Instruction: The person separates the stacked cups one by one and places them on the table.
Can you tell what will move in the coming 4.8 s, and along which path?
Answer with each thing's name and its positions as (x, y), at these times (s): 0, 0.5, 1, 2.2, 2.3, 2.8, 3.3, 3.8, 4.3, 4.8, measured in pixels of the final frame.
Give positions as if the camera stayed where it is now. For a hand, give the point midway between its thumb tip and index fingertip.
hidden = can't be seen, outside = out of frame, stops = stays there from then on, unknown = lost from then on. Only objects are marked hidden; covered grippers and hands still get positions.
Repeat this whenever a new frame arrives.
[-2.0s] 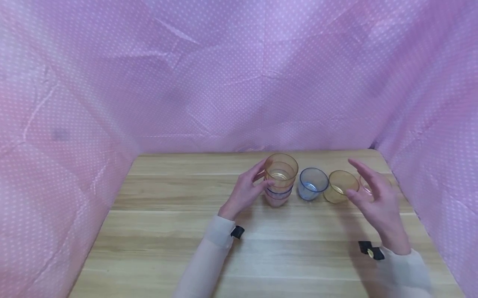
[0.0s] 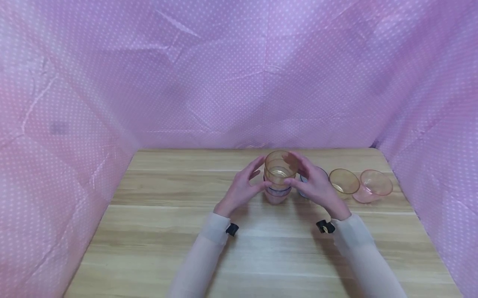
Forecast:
translucent yellow cup: (281, 168) (280, 168) (280, 168) (280, 166) (281, 165) (283, 161) (295, 157) (315, 162) (336, 168) (361, 178)
right hand: (285, 168) (285, 168) (282, 167) (281, 167) (281, 166) (285, 161) (296, 157) (319, 162) (341, 169) (369, 179)

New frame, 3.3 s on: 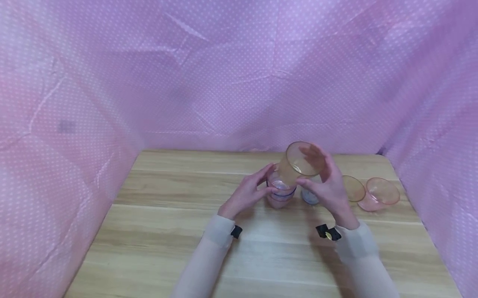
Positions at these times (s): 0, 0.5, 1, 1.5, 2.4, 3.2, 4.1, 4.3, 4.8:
translucent yellow cup: (302, 163) (322, 170) (344, 177) (369, 187) (406, 213) (402, 229) stops
right hand: (302, 162) (325, 169) (347, 176) (377, 187) (407, 212) (401, 226) (407, 223) (417, 221) (411, 209)

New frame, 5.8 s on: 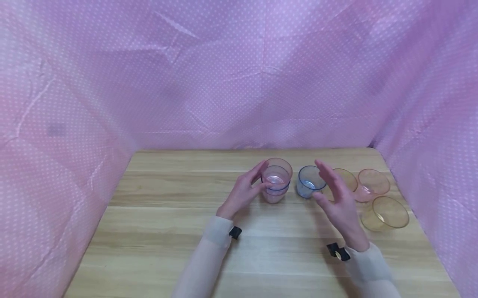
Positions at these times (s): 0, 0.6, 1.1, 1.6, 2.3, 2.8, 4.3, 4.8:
translucent pink cup: (276, 175) (276, 175) (276, 175) (276, 174) (276, 174) (276, 174) (282, 168) (292, 167)
right hand: (316, 179) (287, 173) (281, 172) (280, 173) (279, 174) (279, 174) (284, 168) (295, 166)

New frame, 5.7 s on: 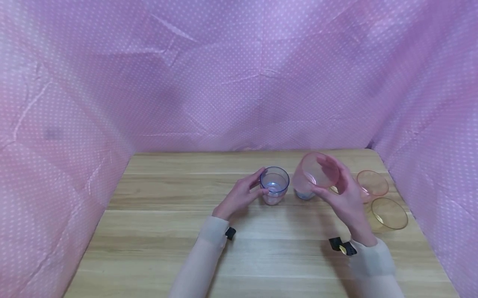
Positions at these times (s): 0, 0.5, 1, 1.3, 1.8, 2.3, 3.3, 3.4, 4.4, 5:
translucent pink cup: (315, 173) (327, 178) (343, 186) (350, 191) (358, 201) (356, 211) (351, 216) stops
right hand: (318, 174) (331, 180) (347, 188) (354, 193) (361, 203) (357, 210) (353, 212) (353, 213) (350, 214) (355, 209)

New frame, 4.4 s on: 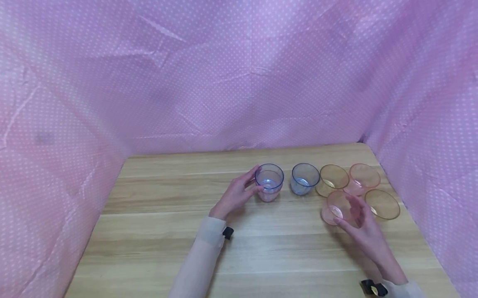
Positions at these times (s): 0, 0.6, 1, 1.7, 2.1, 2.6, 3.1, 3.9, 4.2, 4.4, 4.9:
right hand: (344, 207) (349, 202) (347, 195) (317, 183) (299, 179) (284, 178) (275, 178) (271, 178) stops

